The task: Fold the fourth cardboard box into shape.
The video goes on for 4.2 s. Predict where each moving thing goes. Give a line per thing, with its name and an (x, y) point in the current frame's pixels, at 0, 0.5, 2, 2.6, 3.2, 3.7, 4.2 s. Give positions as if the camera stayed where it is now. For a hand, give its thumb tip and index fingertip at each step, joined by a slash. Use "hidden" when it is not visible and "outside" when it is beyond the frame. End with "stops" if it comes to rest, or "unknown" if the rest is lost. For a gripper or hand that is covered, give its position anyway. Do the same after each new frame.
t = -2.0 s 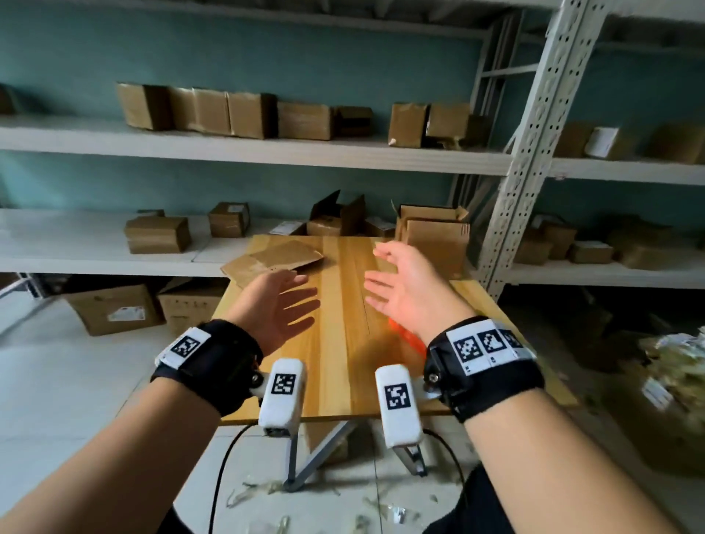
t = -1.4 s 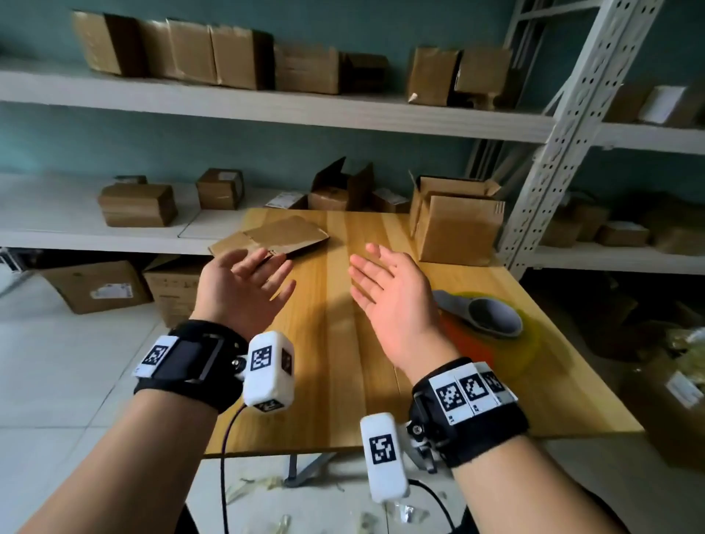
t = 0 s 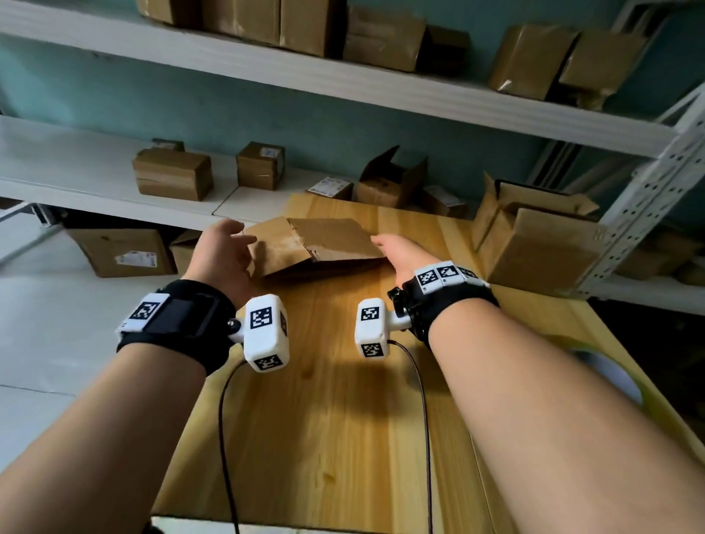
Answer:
small brown cardboard box: (314, 243) (372, 318) (435, 336) (451, 339) (441, 338) (442, 334) (472, 330)
left hand: (245, 225)/(270, 239) (320, 302)/(316, 304) (377, 337)/(366, 301) (420, 298)/(420, 322) (411, 301)/(417, 316) (401, 303)/(416, 315) (408, 287)/(425, 332)
right hand: (371, 237)/(373, 242) (427, 345)/(440, 320) (506, 364)/(504, 338) (506, 343)/(501, 321) (501, 345)/(484, 330) (514, 336)/(487, 333) (554, 328)/(515, 310)

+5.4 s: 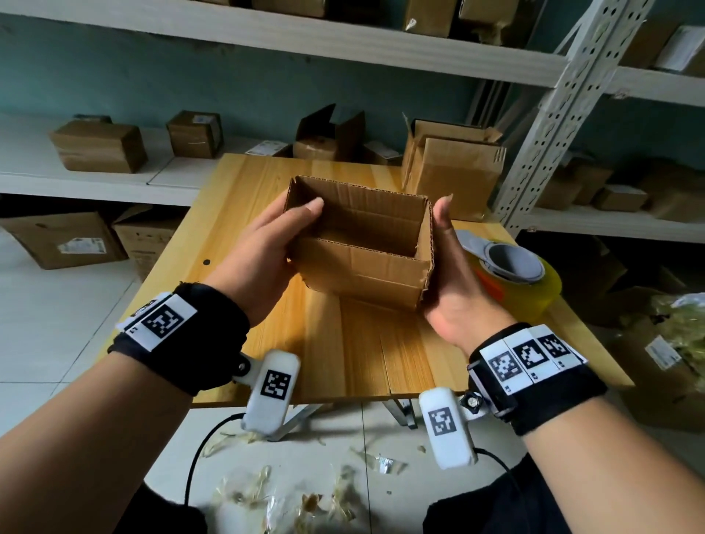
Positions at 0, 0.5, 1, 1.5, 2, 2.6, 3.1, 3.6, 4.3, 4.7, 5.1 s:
small brown cardboard box: (361, 242) (360, 250) (363, 254) (365, 259) (361, 264) (351, 283) (349, 287) (345, 288) (357, 292) (353, 290) (349, 299)
left hand: (319, 202)/(333, 197) (333, 264)/(345, 211) (328, 213)/(349, 209) (337, 230)/(348, 227) (327, 220)/(341, 226) (345, 214)/(341, 237) (334, 217)/(332, 233) (337, 220)/(316, 228) (339, 239)/(335, 245) (338, 228)/(329, 239) (337, 248)/(318, 236)
right hand: (442, 196)/(400, 215) (409, 226)/(385, 230) (387, 227)/(383, 229) (388, 236)/(381, 239) (394, 224)/(398, 209) (388, 235)/(385, 221) (424, 204)/(375, 234) (368, 230)/(377, 250) (384, 238)/(376, 265) (389, 232)/(380, 250) (377, 245)/(376, 243)

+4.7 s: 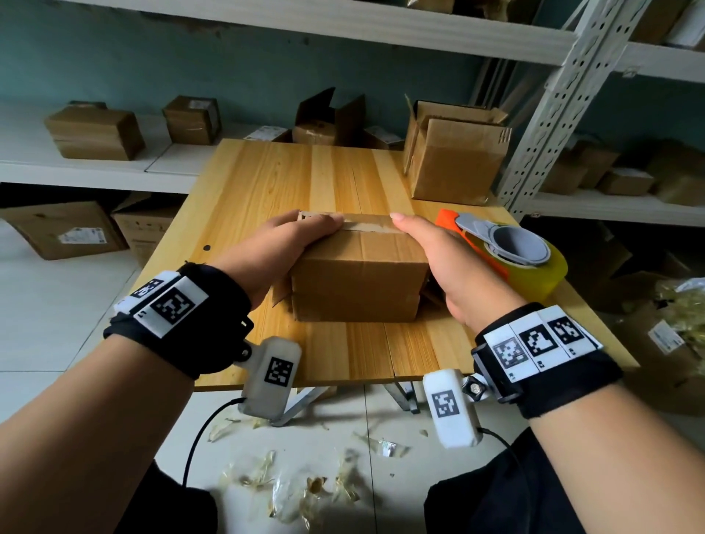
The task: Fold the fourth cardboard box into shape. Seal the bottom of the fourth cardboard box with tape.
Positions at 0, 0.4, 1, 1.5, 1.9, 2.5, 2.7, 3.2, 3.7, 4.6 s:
small brown cardboard box: (357, 266) (352, 277) (375, 266) (346, 215) stops
orange tape dispenser with tape roll: (508, 253) (508, 253) (508, 253) (497, 254) (484, 253) (509, 289) (479, 326) (425, 308) (404, 327) (401, 315)
left hand: (339, 210)/(331, 222) (339, 230)/(319, 219) (349, 255)/(381, 246) (343, 230)/(354, 216) (348, 245)/(356, 244) (365, 200)/(379, 233) (364, 197)/(391, 239) (358, 214)/(366, 239) (348, 234)/(364, 251) (336, 238)/(353, 248)
right hand: (392, 214)/(382, 234) (379, 228)/(379, 226) (419, 185)/(422, 180) (444, 254)/(489, 226) (468, 238)/(486, 218) (445, 232)/(452, 209) (412, 248)/(413, 224) (403, 258)/(407, 228) (393, 275)/(396, 235) (397, 269)/(400, 235)

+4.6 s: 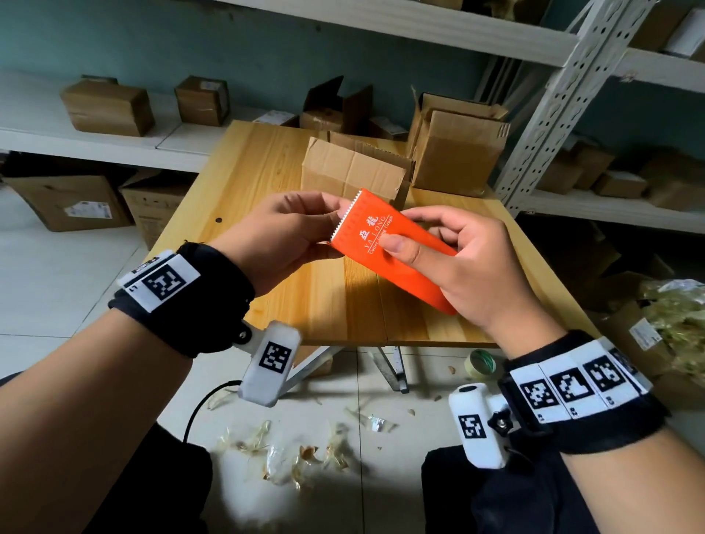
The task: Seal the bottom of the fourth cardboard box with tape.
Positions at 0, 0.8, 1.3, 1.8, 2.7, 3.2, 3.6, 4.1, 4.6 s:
orange tape dispenser with tape roll: (397, 250) (399, 261) (402, 263) (397, 267) (434, 278) (455, 280) (472, 266) (465, 263) (464, 250)
strip of clear tape: hidden hidden hidden hidden (330, 227) (333, 228) (366, 223) (333, 208) (385, 226)
left hand: (342, 212)/(357, 222) (352, 225)/(359, 234) (350, 220)/(357, 236) (344, 220)/(352, 235) (281, 194)/(289, 207) (270, 187)/(276, 199) (311, 190)/(313, 200) (257, 164)/(264, 176) (342, 224)/(340, 231)
right hand: (395, 238)/(399, 212) (399, 251)/(400, 225) (401, 253)/(406, 225) (388, 259)/(394, 238) (427, 282)/(429, 253) (448, 282)/(445, 241) (458, 254)/(475, 237) (450, 268)/(456, 233) (448, 236)/(475, 223)

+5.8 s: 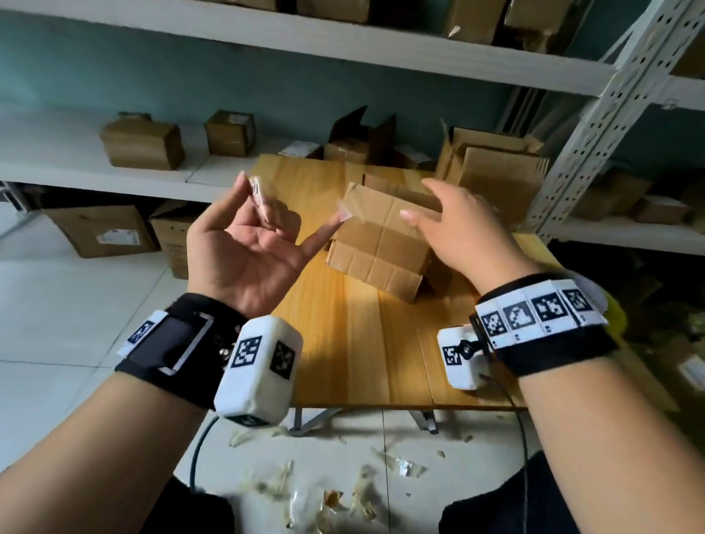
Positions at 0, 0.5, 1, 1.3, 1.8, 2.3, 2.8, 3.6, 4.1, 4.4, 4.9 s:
small brown cardboard box: (383, 237) (376, 280) (388, 286) stops
strip of clear tape: (303, 206) (342, 169) (356, 213) (362, 223) (377, 223) (403, 202) (388, 220) (379, 236) (377, 245) (374, 250) (377, 251)
left hand: (255, 179)/(260, 193) (294, 147)/(303, 155) (329, 186)/(328, 193) (332, 187)/(331, 195) (341, 187)/(341, 195) (357, 191)/(357, 197) (347, 190)/(349, 190) (336, 197)/(337, 200) (333, 217)/(318, 231) (331, 231)/(318, 225) (334, 237)/(320, 231)
right hand: (408, 210)/(423, 173) (394, 256)/(384, 251) (395, 270)/(394, 236) (400, 254)/(399, 230) (415, 230)/(420, 235) (453, 198)/(453, 200) (445, 231)/(438, 215) (431, 249)/(434, 230) (431, 251)/(437, 233) (428, 252)/(438, 233) (430, 257)/(439, 234)

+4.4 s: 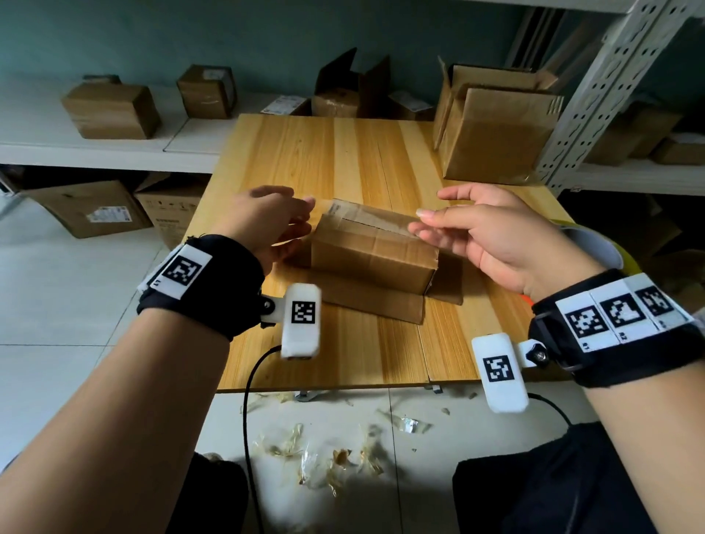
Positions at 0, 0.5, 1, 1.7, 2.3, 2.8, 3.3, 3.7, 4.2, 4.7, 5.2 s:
strip of clear tape: (363, 217) (367, 218) (369, 219) (360, 223) (368, 231) (370, 233) (372, 210) (371, 201) (326, 188) (386, 203) (384, 226)
left hand: (315, 198)/(301, 192) (320, 205)/(304, 199) (325, 201)/(323, 216) (360, 239)/(323, 190) (365, 252)/(352, 212) (367, 255)/(350, 209) (376, 254)/(340, 202) (376, 254)/(341, 202) (394, 248)/(349, 219) (383, 248)/(345, 206) (383, 249)/(346, 206)
right hand: (423, 217)/(435, 193) (425, 222)/(436, 194) (423, 222)/(432, 195) (401, 217)/(408, 199) (417, 239)/(412, 234) (418, 247)/(426, 237) (409, 178)/(426, 183) (393, 155)/(411, 172) (307, 113)/(322, 149) (435, 160)/(444, 186) (438, 216)/(445, 231)

